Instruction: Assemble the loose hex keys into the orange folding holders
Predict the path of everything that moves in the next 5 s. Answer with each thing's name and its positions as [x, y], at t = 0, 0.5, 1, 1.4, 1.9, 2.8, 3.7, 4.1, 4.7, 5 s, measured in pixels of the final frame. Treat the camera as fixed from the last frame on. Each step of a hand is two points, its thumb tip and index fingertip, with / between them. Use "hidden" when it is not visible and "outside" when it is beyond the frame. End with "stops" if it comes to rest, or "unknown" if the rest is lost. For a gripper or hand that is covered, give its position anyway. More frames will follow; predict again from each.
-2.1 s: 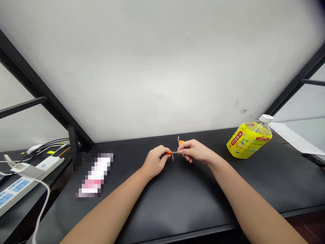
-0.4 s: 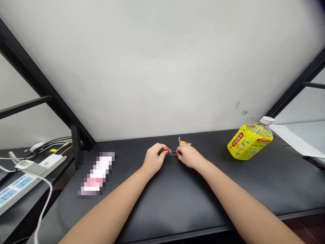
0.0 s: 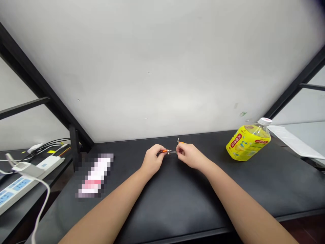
left hand: [165, 152]/[167, 153] [165, 153]/[168, 153] [166, 153]/[168, 153] [167, 153]/[169, 154] [167, 156]/[171, 158] [165, 153]/[168, 154] [168, 155]/[170, 157] [170, 157]/[173, 159] [166, 154]/[167, 150] [164, 154]/[164, 154]
right hand: [181, 155]/[180, 156] [178, 153]/[177, 156] [178, 153]/[177, 156] [180, 152]/[177, 156] [170, 157]/[172, 156] [184, 161]/[183, 160] [181, 154]/[177, 157] [170, 155]/[172, 155] [185, 144]/[185, 145] [185, 147]/[183, 142]

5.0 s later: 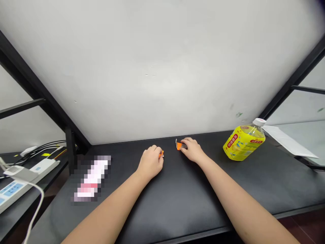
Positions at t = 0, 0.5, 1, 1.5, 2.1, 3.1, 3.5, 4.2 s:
orange hex key holder: [161, 154] [161, 147] stops
orange hex key holder: [179, 146] [171, 159] [167, 161] [164, 160] [163, 159] [166, 159] stops
large silver hex key: hidden hidden hidden [169, 163] [172, 159] [180, 151] stops
left hand: [162, 155]/[162, 155] [161, 156]/[162, 156] [162, 157]/[160, 159] [165, 161]/[164, 158] [167, 163]/[164, 156] [167, 162]/[169, 155] [167, 162]/[168, 158] [167, 163]/[169, 154]
right hand: [182, 148]/[181, 143] [174, 163]/[171, 153] [173, 161]/[176, 165] [172, 165]/[174, 165] [177, 162]/[178, 162] [173, 162]/[174, 163] [178, 161]/[180, 163] [183, 158]/[181, 157]

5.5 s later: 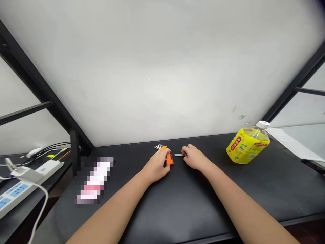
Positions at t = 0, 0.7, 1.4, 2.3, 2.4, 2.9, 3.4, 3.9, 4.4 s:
right hand: [188, 156]/[184, 155] [183, 161]/[181, 159] [187, 158]/[181, 156] [176, 159]/[173, 159] [176, 160]/[174, 159] [174, 160]/[174, 162] [185, 163]/[190, 166] [185, 159]/[180, 156] [181, 157]/[178, 155]

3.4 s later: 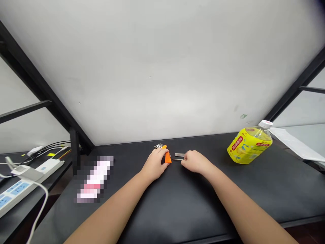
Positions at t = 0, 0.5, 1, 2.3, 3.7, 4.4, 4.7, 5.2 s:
right hand: [185, 162]/[189, 166] [185, 159]/[180, 155] [181, 156]/[177, 154] [184, 161]/[183, 159] [175, 158]/[171, 158] [180, 157]/[181, 159] [183, 162]/[187, 163] [183, 162]/[187, 164]

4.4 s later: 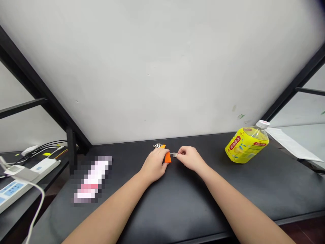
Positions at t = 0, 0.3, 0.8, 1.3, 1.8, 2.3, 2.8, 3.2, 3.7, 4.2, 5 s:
tiny silver hex key: hidden hidden hidden hidden hidden [173, 155] [174, 161] [174, 162] [174, 158] hidden hidden
right hand: [179, 157]/[180, 159] [182, 161]/[185, 162] [182, 161]/[186, 164] [177, 158]/[177, 153] [184, 157]/[177, 154] [174, 157]/[173, 156] [182, 161]/[179, 160] [178, 162]/[174, 152] [180, 159]/[175, 153] [181, 158]/[176, 153] [189, 156]/[187, 157]

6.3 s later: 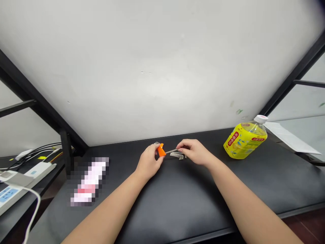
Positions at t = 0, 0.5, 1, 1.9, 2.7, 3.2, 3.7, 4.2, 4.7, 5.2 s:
large silver hex key: [172, 151] [171, 157] [167, 160] hidden hidden hidden hidden hidden hidden hidden
long silver hex key: hidden hidden [178, 153] [171, 154] [169, 158] [169, 159] [168, 160] hidden hidden hidden
medium silver hex key: hidden hidden hidden hidden hidden hidden hidden [177, 154] [173, 151] [171, 152]
right hand: [180, 150]/[177, 152] [169, 158]/[170, 156] [188, 155]/[187, 156] [179, 155]/[177, 156] [170, 158]/[171, 156] [166, 156]/[170, 158] [167, 154]/[172, 157] [186, 155]/[184, 156] [179, 154]/[179, 152] [175, 152]/[177, 150]

